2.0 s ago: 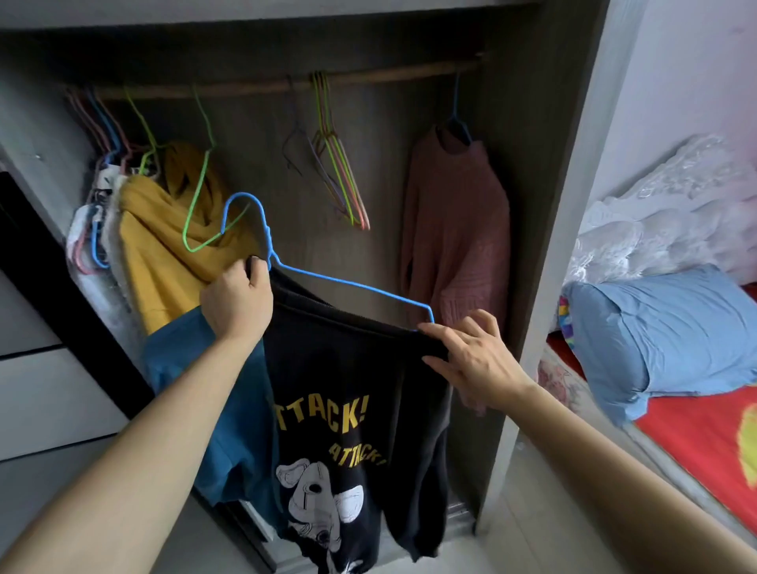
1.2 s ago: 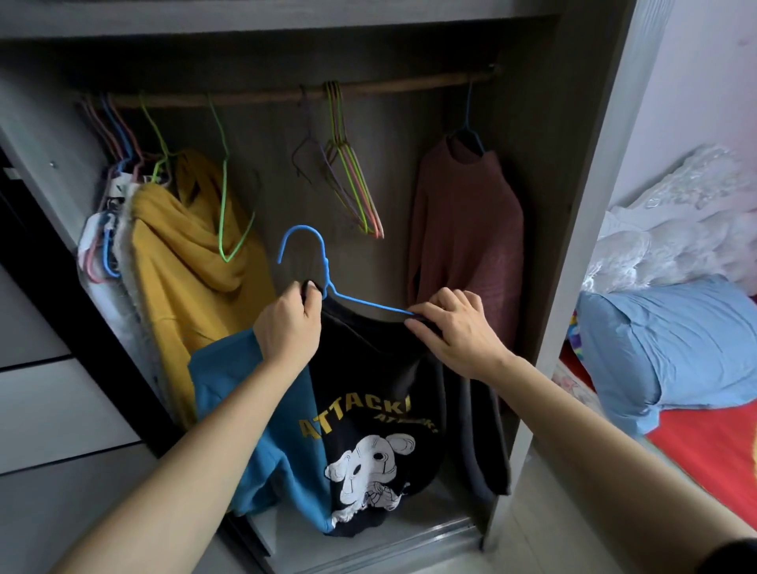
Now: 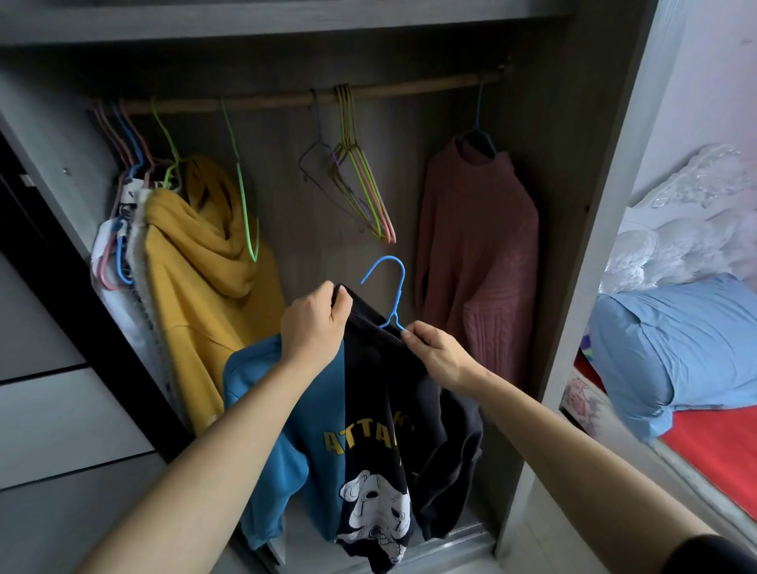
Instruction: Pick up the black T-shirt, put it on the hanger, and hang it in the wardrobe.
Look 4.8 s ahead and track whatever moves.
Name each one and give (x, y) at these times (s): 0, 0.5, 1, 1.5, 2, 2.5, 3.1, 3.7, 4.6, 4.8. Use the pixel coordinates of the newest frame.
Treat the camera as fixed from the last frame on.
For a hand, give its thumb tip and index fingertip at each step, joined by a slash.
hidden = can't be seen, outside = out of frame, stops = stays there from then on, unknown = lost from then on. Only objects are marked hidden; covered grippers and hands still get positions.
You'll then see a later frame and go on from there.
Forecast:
black and teal printed T-shirt: (361, 426) (335, 453) (322, 461) (331, 461) (320, 468) (315, 463) (320, 448) (352, 439) (371, 430) (365, 419)
blue wire hanger: (393, 325) (370, 322) (361, 307) (347, 304) (338, 305) (319, 299) (293, 312) (325, 328) (383, 308) (378, 293)
left hand: (338, 287)/(326, 314) (345, 329)/(327, 343) (335, 311)/(319, 325) (316, 308)/(318, 310) (306, 304)/(313, 319) (287, 303)/(301, 318) (262, 312)/(256, 336) (298, 335)/(298, 339) (302, 309)/(304, 307) (312, 301)/(314, 298)
right hand: (404, 333)/(408, 350) (412, 335)/(416, 316) (402, 384)/(411, 373) (384, 423)/(389, 438) (372, 429)/(371, 431) (373, 413)/(368, 433) (426, 358)/(421, 374) (418, 305)/(412, 309) (426, 315)/(424, 312) (422, 301)/(421, 302)

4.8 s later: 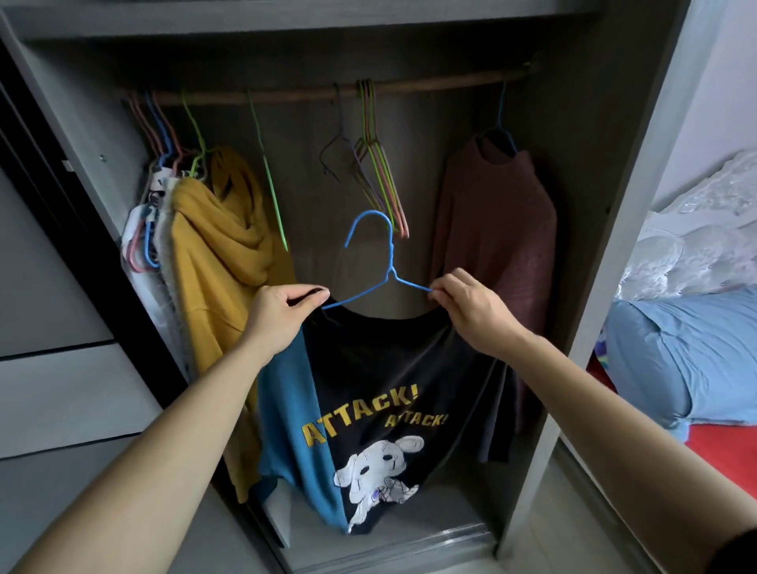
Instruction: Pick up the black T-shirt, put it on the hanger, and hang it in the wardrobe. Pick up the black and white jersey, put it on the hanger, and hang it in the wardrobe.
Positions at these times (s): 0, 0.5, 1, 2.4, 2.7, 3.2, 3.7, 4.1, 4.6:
black and teal printed T-shirt: (373, 408) (399, 405) (467, 430) (469, 229) (451, 237) (439, 245) hidden hidden hidden
blue wire hanger: (392, 286) (386, 256) (480, 252) (471, 124) (464, 126) hidden hidden hidden hidden
left hand: (327, 291)/(329, 288) (335, 290)/(334, 285) (420, 280)/(423, 282) (418, 133)/(414, 76) (427, 123)/(418, 98) (677, 228)/(684, 165) outside unknown
right hand: (434, 296)/(433, 297) (436, 262)/(440, 263) (527, 262)/(529, 258) (491, 156)/(486, 132) (511, 167)/(517, 160) outside unknown

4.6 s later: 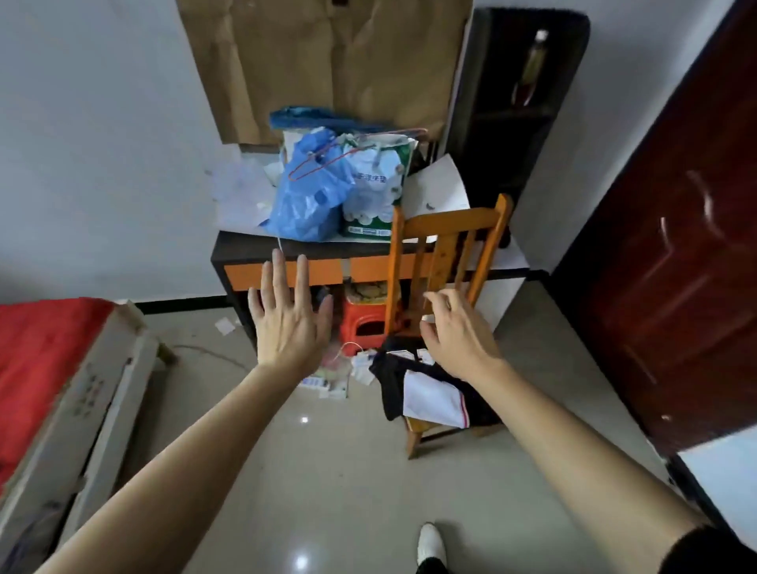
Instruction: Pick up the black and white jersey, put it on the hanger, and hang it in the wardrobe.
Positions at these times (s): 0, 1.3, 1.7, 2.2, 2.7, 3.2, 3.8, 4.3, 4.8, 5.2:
black and white number 23 jersey: (432, 388) (436, 381) (445, 361) (452, 313) (337, 278) outside outside outside outside hidden
left hand: (327, 297)/(299, 260) (433, 404)/(438, 397) (430, 366)/(431, 367) (434, 266)/(436, 281) (285, 209)/(298, 215) outside unknown
right hand: (422, 321)/(427, 297) (493, 400)/(493, 409) (498, 347)/(494, 349) (447, 273)/(446, 268) (358, 247)/(352, 241) (65, 247)/(39, 260) outside unknown

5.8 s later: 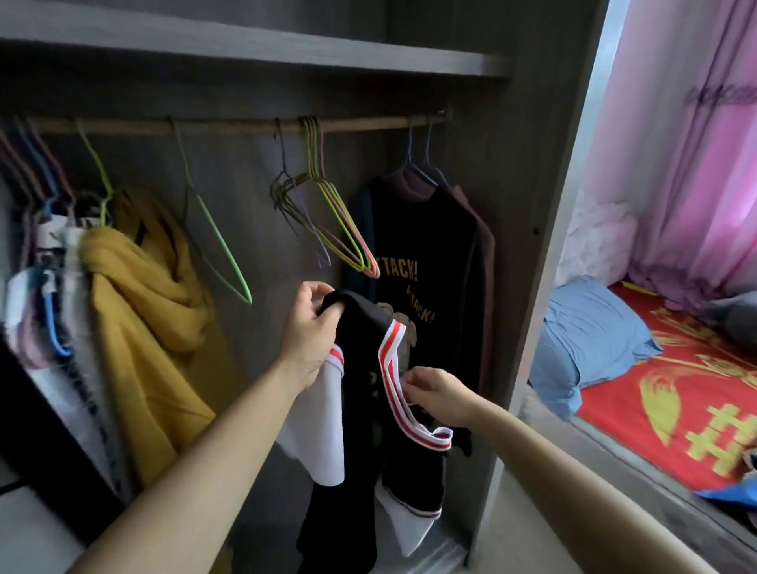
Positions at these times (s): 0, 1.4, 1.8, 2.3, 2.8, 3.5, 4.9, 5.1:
black and white number 23 jersey: (361, 426) (329, 425) (263, 434) (228, 459) (317, 459) (319, 462) (374, 411) (374, 406)
green wire hanger: (207, 225) (207, 225) (212, 228) (272, 240) (341, 322) (422, 359) (402, 344) (407, 340)
left hand: (340, 301)/(336, 294) (256, 342)/(260, 335) (201, 333)/(206, 351) (180, 331)/(188, 342) (283, 334)/(280, 336) (274, 342)/(264, 346) (361, 304)/(359, 310) (370, 298)/(369, 307)
right hand: (402, 388)/(404, 393) (312, 351)/(317, 345) (210, 249)/(222, 260) (313, 297)/(327, 323) (361, 363)/(374, 373) (440, 346)/(471, 370) (417, 319)/(417, 346) (421, 314)/(415, 333)

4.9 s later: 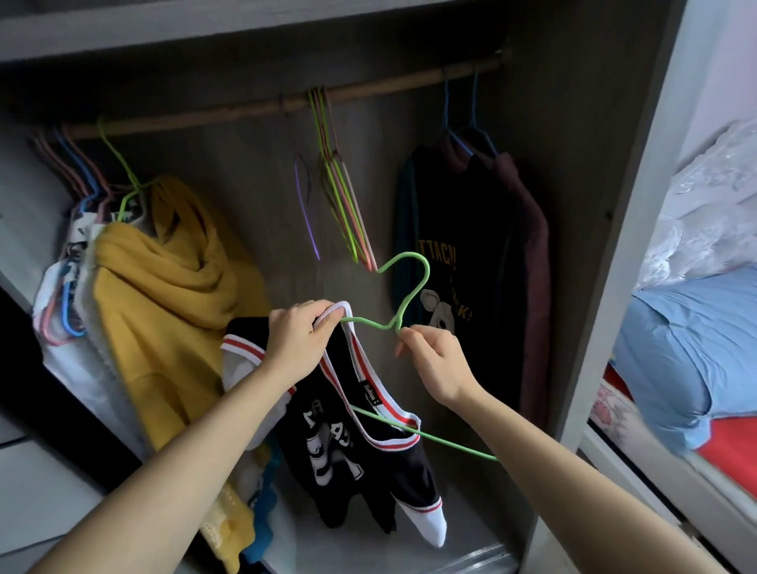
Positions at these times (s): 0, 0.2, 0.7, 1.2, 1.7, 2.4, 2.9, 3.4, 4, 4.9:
black and white number 23 jersey: (337, 426) (336, 421) (333, 427) (327, 432) (394, 421) (407, 402) (404, 418) (465, 440) (457, 305) (421, 275)
green wire hanger: (384, 355) (390, 351) (379, 304) (312, 319) (377, 305) (401, 299) (393, 248) (459, 252) (418, 140) (392, 140)
left hand: (338, 306)/(343, 311) (348, 300)/(353, 308) (320, 267)/(325, 293) (266, 292)/(256, 311) (307, 293)/(309, 310) (304, 262)/(302, 284) (330, 274)/(330, 287) (404, 279)/(397, 287) (363, 138)/(346, 96) (346, 134)/(318, 105)
right hand: (402, 329)/(398, 361) (406, 324)/(398, 345) (397, 435)/(394, 406) (453, 378)/(456, 381) (414, 307)/(420, 302) (442, 293)/(449, 293) (439, 242)/(449, 254) (513, 229)/(558, 266) (447, 129)/(458, 147) (425, 148)/(435, 138)

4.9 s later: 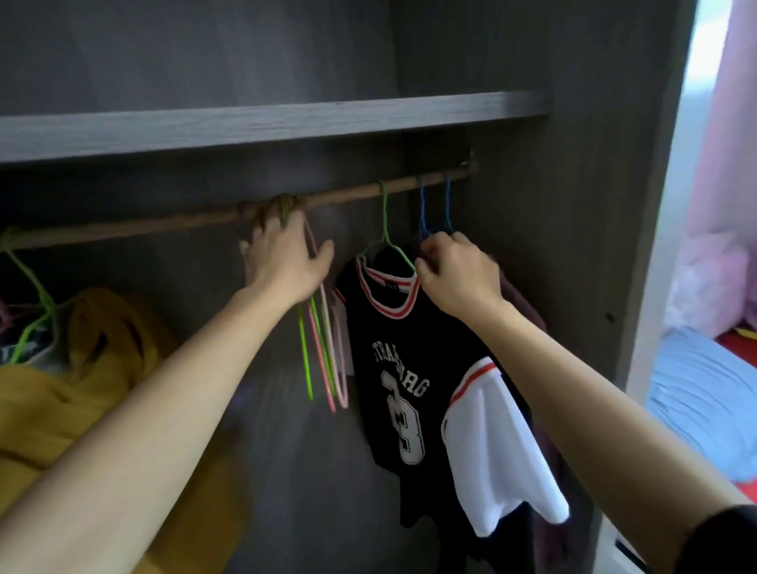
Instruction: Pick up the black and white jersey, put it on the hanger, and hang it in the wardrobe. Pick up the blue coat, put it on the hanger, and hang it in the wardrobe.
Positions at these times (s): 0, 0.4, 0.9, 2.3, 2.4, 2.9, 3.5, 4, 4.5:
black and white number 23 jersey: (426, 396) (448, 445) hidden hidden hidden hidden hidden hidden hidden
left hand: (329, 242)/(296, 212) (476, 279)/(449, 245) outside outside outside outside outside outside outside
right hand: (418, 256)/(425, 244) (607, 301)/(615, 279) outside outside outside outside outside outside outside

